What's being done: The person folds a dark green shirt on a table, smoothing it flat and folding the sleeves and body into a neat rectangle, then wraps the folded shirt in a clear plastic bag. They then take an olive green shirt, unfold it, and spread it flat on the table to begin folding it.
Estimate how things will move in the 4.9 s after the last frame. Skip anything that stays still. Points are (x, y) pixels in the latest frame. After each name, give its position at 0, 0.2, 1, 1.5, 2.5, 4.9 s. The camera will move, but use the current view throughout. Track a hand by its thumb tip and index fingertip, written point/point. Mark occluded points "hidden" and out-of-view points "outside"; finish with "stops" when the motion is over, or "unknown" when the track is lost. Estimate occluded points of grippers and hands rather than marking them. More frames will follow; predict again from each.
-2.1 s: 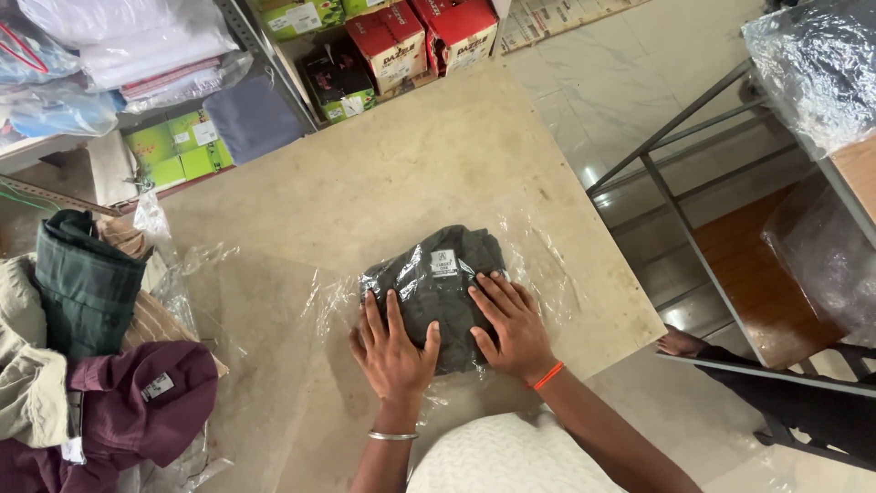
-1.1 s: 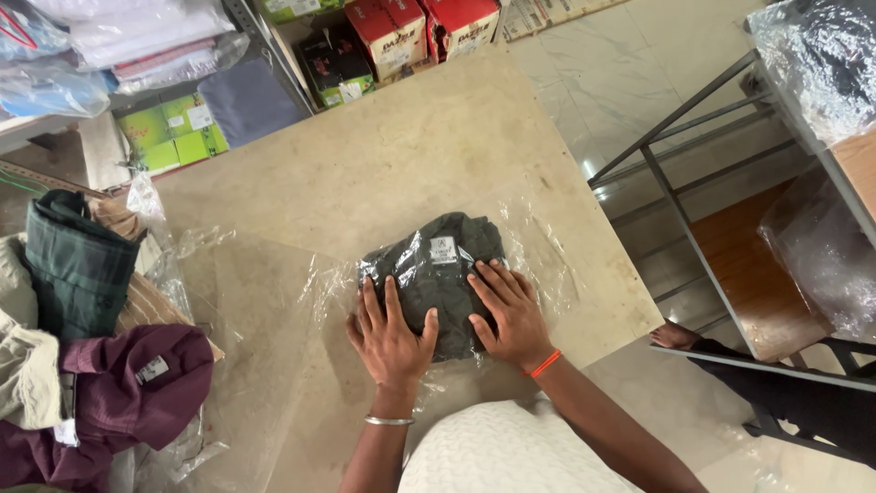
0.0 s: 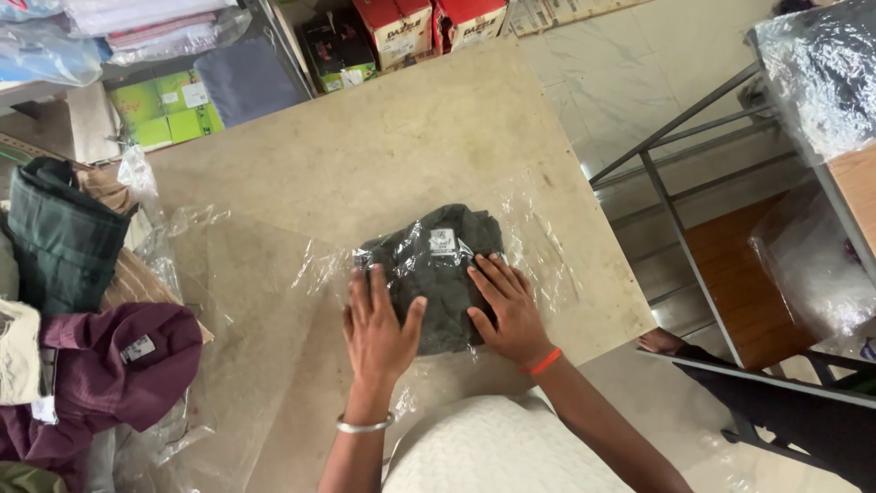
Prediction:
folded dark green shirt in clear plastic bag: (433, 281) (433, 281) (437, 286) (462, 316) (582, 286) hidden
left hand: (422, 300)/(372, 264) (399, 306)/(341, 280) (348, 332)/(338, 310) (408, 364)/(397, 331) (522, 416)/(526, 398) outside/(425, 479)
right hand: (473, 307)/(475, 268) (500, 297)/(512, 251) (542, 285)/(544, 294) (574, 308)/(565, 304) (600, 342)/(584, 336) (517, 438)/(496, 436)

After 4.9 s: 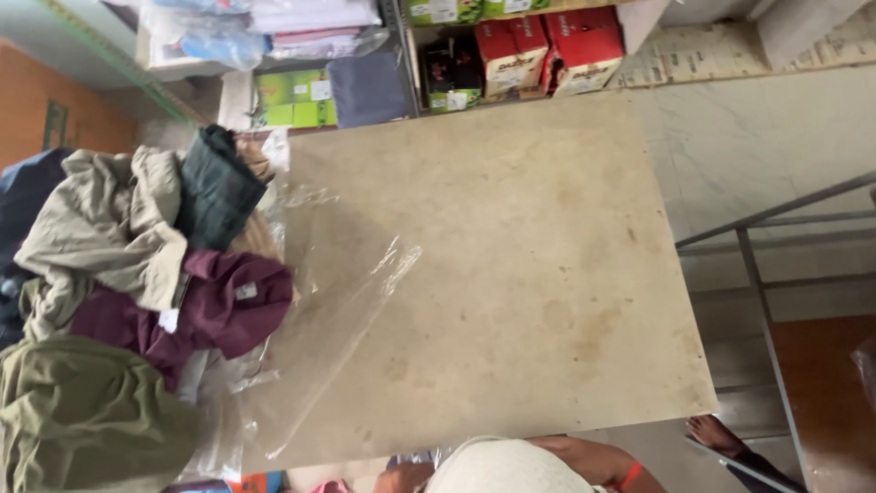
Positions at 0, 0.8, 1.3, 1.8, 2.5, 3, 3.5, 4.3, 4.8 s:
olive green shirt: (89, 418) (94, 391) (238, 386) (438, 379) (531, 300) (538, 308) (524, 302) (529, 306) (540, 305)
left hand: outside/(433, 479) (138, 390)/(83, 404) unknown
right hand: (534, 463)/(513, 454) (541, 414)/(531, 422) (525, 408)/(516, 416) (536, 406)/(523, 401) (624, 419)/(600, 392) (602, 346)/(652, 304) (565, 337)/(601, 307) (567, 335)/(601, 312) (571, 340)/(603, 314)

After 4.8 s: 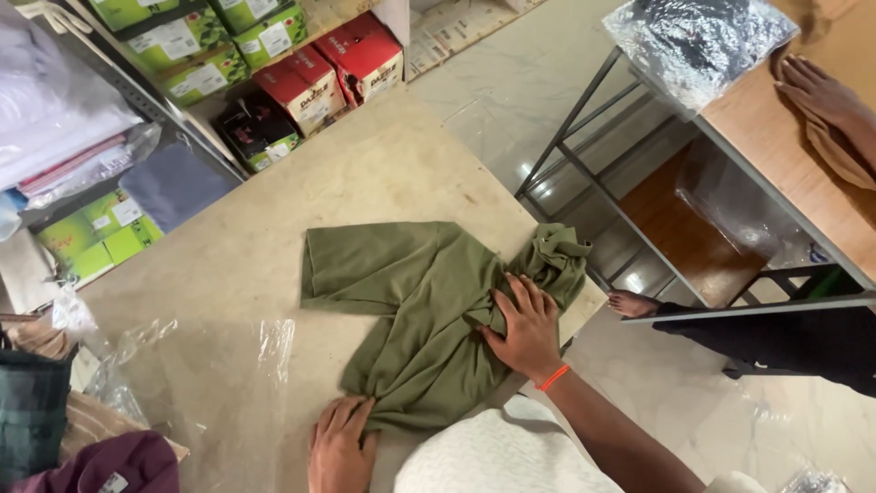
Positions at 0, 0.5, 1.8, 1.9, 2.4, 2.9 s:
olive green shirt: (438, 315) (413, 326) (357, 353) (364, 358) (441, 371) (430, 327)
left hand: (372, 437)/(367, 395) (317, 457)/(320, 424) (239, 378)/(204, 372) (346, 394)/(301, 337) (391, 365)/(390, 341) (377, 352)/(385, 305)
right hand: (484, 327)/(495, 291) (488, 326)/(484, 307) (475, 311)/(469, 289) (488, 315)/(482, 290) (558, 370)/(569, 283) (572, 378)/(659, 274)

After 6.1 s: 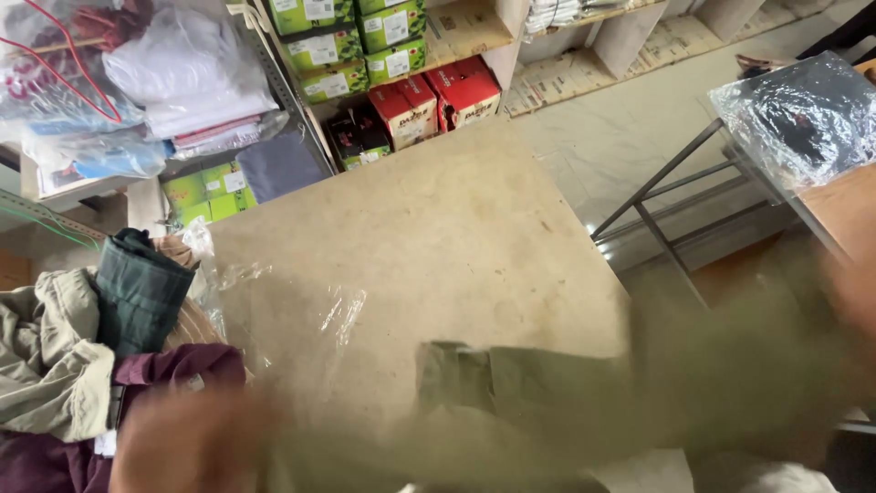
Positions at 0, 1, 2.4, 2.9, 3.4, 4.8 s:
olive green shirt: (561, 404) (414, 365) (410, 262) (408, 254) (387, 283) (413, 307)
left hand: (265, 345)/(248, 354) (253, 481)/(244, 470) (325, 236)/(291, 218) (305, 302)/(271, 286) unknown
right hand: (700, 139)/(765, 72) (557, 275)/(575, 253) (506, 188)/(526, 153) (535, 294)/(549, 271) (553, 289)/(553, 274) (596, 314)/(596, 280)

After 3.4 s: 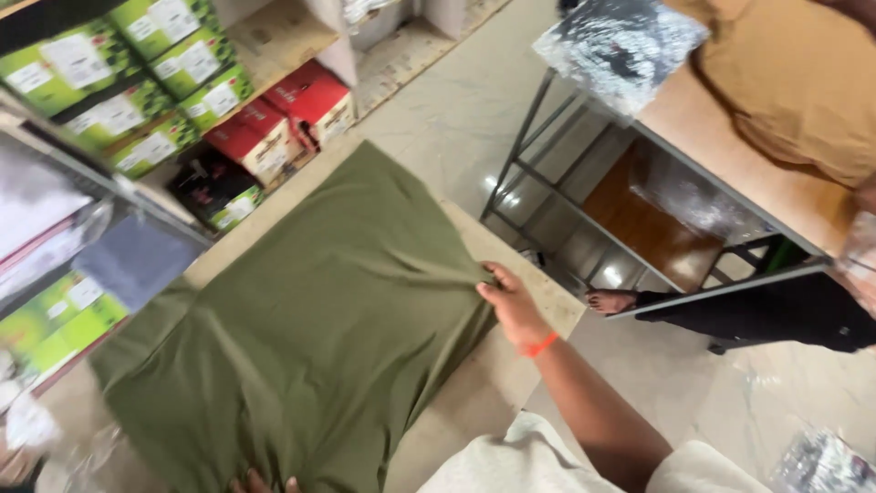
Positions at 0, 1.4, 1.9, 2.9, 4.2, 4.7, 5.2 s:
olive green shirt: (308, 342) (352, 346) (353, 365) (341, 326) (338, 331) (348, 322) (342, 321)
right hand: (481, 287)/(477, 269) (521, 316)/(511, 281) (541, 311)/(536, 263) (408, 195)/(395, 169) (550, 263)/(545, 252) stops

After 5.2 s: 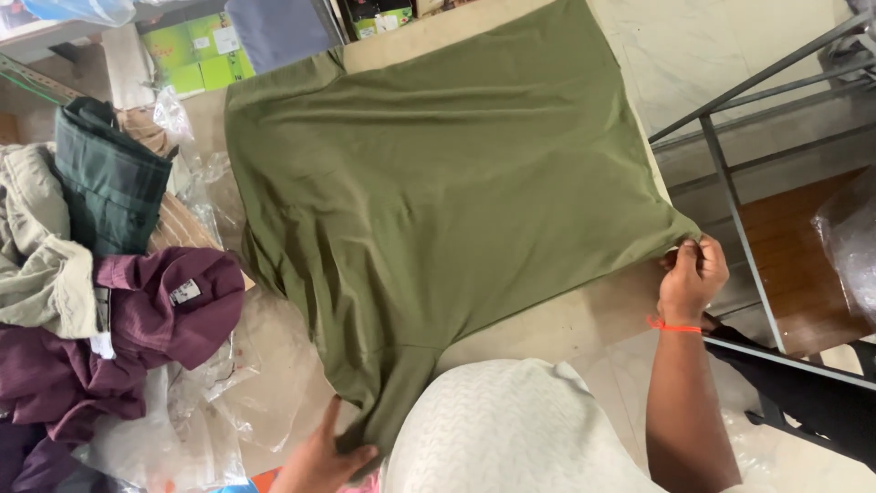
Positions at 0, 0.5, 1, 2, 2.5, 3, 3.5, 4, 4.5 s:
olive green shirt: (445, 199) (441, 202) (448, 204) (457, 210) (451, 214) (450, 209) (440, 205) (435, 216) (437, 212)
left hand: (369, 451)/(333, 396) (291, 317)/(264, 276) (258, 241)/(238, 232) (391, 392)/(369, 363) (358, 465)/(360, 424) (336, 399)/(321, 376) (315, 368)/(298, 368) (299, 380)/(267, 355) (269, 346)/(247, 318)
right hand: (688, 242)/(681, 238) (678, 241)/(672, 237) (678, 246)/(673, 244) (688, 258)/(683, 255) (693, 257)/(687, 254) (697, 267)/(690, 259) (662, 255)/(667, 249) (667, 267)/(687, 248) (683, 246)/(714, 209)

